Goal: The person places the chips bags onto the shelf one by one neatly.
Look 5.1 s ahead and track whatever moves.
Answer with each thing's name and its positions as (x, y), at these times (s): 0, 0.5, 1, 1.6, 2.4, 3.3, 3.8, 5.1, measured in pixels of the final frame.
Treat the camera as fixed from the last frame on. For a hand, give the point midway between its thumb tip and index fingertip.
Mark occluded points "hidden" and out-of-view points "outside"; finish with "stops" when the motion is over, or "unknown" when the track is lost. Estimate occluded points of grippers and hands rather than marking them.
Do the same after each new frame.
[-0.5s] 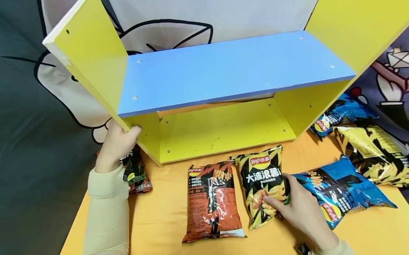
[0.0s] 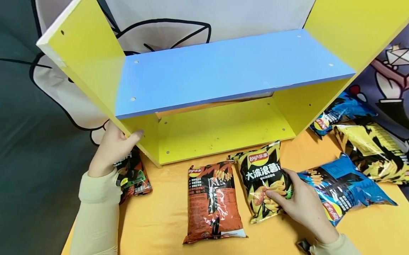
yellow and black Lay's chips bag: (264, 180) (264, 179) (263, 179) (264, 179) (268, 175) (286, 167) (299, 161) (332, 144)
right hand: (275, 180) (275, 179) (275, 178) (275, 178) (280, 174) (299, 166) (311, 164) (341, 149)

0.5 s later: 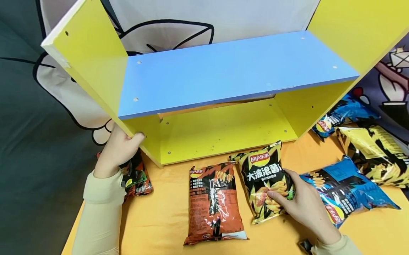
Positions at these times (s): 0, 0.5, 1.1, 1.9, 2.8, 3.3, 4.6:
yellow and black Lay's chips bag: (265, 181) (265, 181) (265, 181) (270, 177) (288, 169) (301, 163) (335, 147)
right hand: (276, 180) (277, 180) (277, 180) (282, 176) (301, 168) (313, 166) (344, 152)

